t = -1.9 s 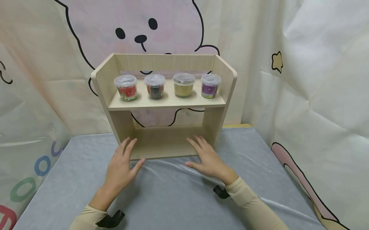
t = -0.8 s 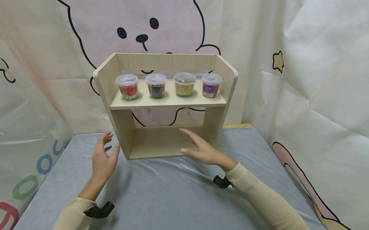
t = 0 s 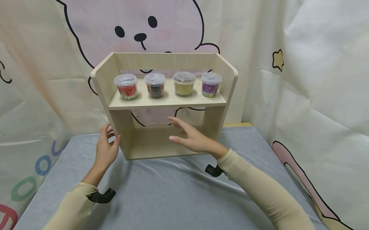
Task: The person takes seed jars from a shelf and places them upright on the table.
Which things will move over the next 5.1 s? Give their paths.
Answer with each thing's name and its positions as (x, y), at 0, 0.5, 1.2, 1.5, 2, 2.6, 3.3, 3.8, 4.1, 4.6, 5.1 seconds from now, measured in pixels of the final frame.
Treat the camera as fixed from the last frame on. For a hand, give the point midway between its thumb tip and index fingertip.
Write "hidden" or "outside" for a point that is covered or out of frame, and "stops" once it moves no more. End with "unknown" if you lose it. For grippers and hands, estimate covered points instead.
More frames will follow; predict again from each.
red-label seed jar: (126, 87) (126, 87) (126, 87) (126, 87) (126, 87) (125, 87) (123, 88) (120, 89) (125, 92) (131, 107) (136, 126)
right hand: (170, 128) (161, 117) (143, 97) (137, 91) (132, 84) (128, 81) (124, 82) (123, 83) (128, 87) (135, 102) (140, 123)

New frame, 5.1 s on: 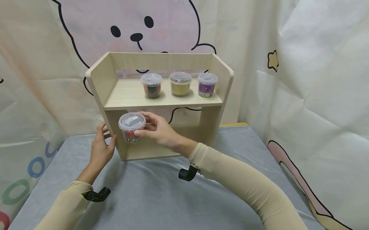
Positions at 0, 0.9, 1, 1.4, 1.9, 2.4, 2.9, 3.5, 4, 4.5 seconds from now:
red-label seed jar: (132, 127) (138, 158) (139, 161) (138, 171) (136, 173) stops
right hand: (137, 123) (142, 157) (142, 160) (142, 170) (140, 173) (140, 175) (142, 168) (147, 152) (154, 133) (161, 105)

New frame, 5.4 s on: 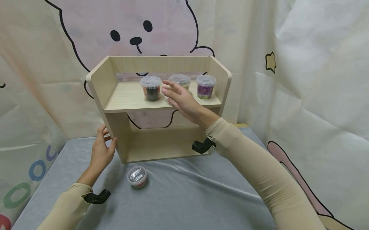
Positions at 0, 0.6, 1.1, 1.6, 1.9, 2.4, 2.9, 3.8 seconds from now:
black seed jar: (151, 88) (151, 88) (151, 88) (151, 88) (149, 89) (145, 91) (146, 96) (154, 120)
right hand: (165, 85) (160, 82) (155, 81) (153, 82) (151, 82) (147, 84) (148, 90) (158, 115)

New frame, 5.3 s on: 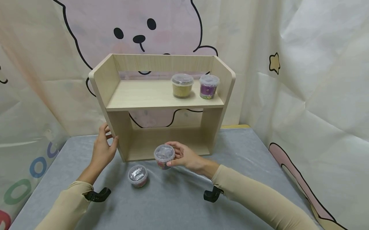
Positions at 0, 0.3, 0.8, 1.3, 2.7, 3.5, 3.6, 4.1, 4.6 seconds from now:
black seed jar: (164, 156) (165, 162) (163, 168) (161, 171) stops
right hand: (168, 155) (168, 161) (166, 167) (164, 170) (171, 156) (178, 141) (179, 138) (188, 118) (198, 94)

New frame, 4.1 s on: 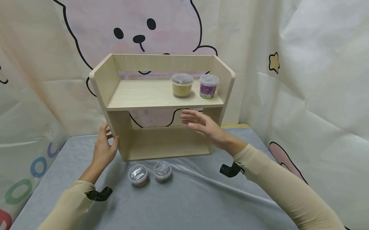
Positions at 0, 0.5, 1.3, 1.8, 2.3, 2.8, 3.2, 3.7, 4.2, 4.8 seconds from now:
yellow seed jar: (182, 85) (182, 85) (182, 85) (182, 85) (181, 85) (180, 85) (179, 86) (178, 93) (177, 102) (180, 115)
right hand: (188, 118) (198, 94) (195, 79) (189, 77) (184, 77) (182, 77) (182, 78) (181, 86) (182, 95) (185, 109)

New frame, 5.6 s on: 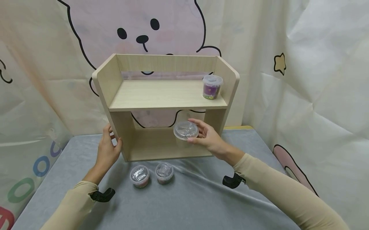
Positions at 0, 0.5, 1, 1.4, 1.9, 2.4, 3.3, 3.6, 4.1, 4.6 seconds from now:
yellow seed jar: (186, 134) (188, 141) (188, 151) (189, 159) (187, 166) (186, 169) stops
right hand: (190, 130) (191, 137) (192, 147) (192, 156) (190, 163) (189, 167) (189, 170) (189, 170) (191, 166) (193, 159)

